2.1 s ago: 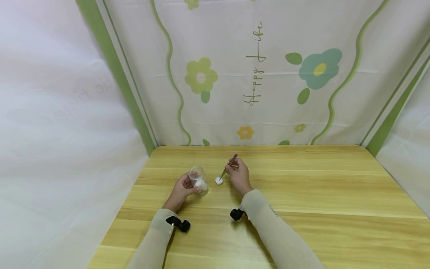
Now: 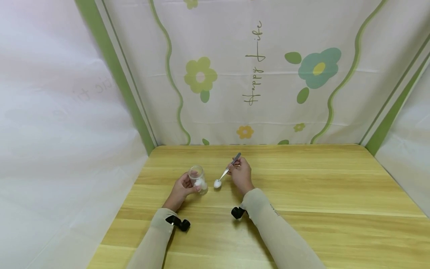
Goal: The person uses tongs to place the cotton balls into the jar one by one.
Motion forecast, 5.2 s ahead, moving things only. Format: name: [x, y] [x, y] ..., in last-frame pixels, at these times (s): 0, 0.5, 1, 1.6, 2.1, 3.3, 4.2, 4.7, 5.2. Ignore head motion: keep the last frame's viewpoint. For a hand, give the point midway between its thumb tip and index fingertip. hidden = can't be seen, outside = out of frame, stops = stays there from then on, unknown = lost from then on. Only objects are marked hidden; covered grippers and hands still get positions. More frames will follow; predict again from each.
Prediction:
metal tweezers: [230, 166] [231, 162] [232, 157] [231, 152] [228, 148] [215, 147] [214, 154] stops
white cotton ball: [217, 183] [217, 180] [216, 174] [215, 169] [211, 166] [198, 167] [198, 172] stops
right hand: [231, 162] [231, 159] [232, 153] [231, 147] [228, 145] [215, 144] [213, 150] [215, 150] [218, 149]

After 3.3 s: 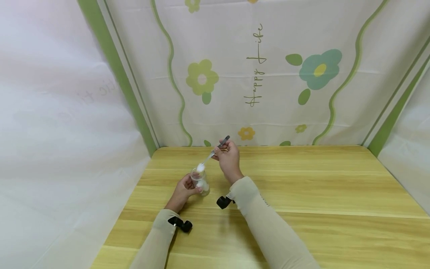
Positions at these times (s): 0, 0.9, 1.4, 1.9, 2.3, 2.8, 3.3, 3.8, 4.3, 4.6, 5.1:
metal tweezers: [217, 149] [216, 155] [217, 156] [219, 155] [220, 155] [227, 153] [231, 153] [235, 154] [240, 156] [243, 158] [247, 161]
white cotton ball: [200, 168] [200, 174] [200, 174] [200, 175] [201, 178] stops
right hand: [217, 145] [215, 151] [217, 151] [219, 150] [220, 151] [227, 149] [233, 148] [237, 149] [241, 151] [244, 153] [248, 155]

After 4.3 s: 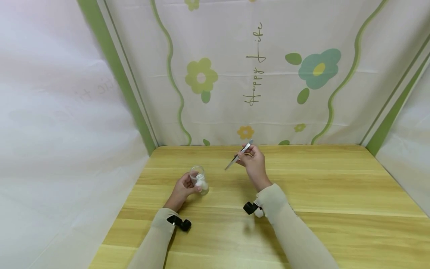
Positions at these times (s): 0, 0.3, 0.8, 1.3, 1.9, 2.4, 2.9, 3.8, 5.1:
metal tweezers: [239, 155] [242, 157] [246, 160] [251, 160] [257, 164] [263, 168] [266, 172] [267, 179] [261, 190]
right hand: [240, 150] [243, 151] [247, 154] [252, 156] [257, 159] [263, 163] [266, 167] [267, 175] [259, 187]

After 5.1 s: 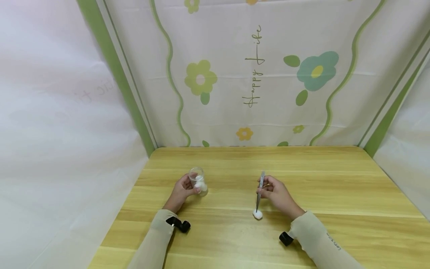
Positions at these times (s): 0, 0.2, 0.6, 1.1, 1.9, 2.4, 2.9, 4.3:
metal tweezers: [260, 191] [259, 192] [260, 192] [262, 190] [264, 185] [266, 178] [265, 173] [250, 164]
white cotton ball: [257, 214] [257, 214] [257, 215] [258, 214] [258, 209] [260, 202] [257, 196] [238, 184]
right hand: [258, 188] [258, 189] [259, 189] [261, 186] [263, 181] [266, 174] [265, 168] [251, 159]

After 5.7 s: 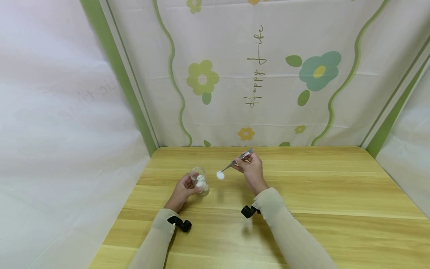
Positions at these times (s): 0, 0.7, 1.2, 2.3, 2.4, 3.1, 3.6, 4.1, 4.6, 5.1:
metal tweezers: [237, 161] [230, 156] [225, 154] [218, 157] [218, 157] [219, 159] [219, 159] [222, 158] [227, 158] [232, 158]
white cotton ball: [220, 175] [212, 170] [206, 168] [200, 171] [200, 171] [200, 172] [201, 178] stops
right hand: [239, 157] [231, 154] [225, 152] [219, 155] [219, 155] [220, 157] [221, 156] [224, 154] [229, 154] [233, 154]

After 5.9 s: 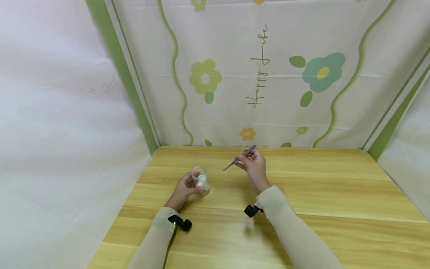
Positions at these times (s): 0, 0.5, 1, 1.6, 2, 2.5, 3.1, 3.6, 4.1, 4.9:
metal tweezers: [240, 158] [244, 159] [247, 160] [254, 161] [259, 163] [265, 165] [274, 167] [278, 169] [286, 172] [295, 178]
right hand: [242, 153] [245, 154] [249, 155] [256, 157] [261, 158] [267, 160] [276, 163] [280, 164] [285, 165] [292, 171]

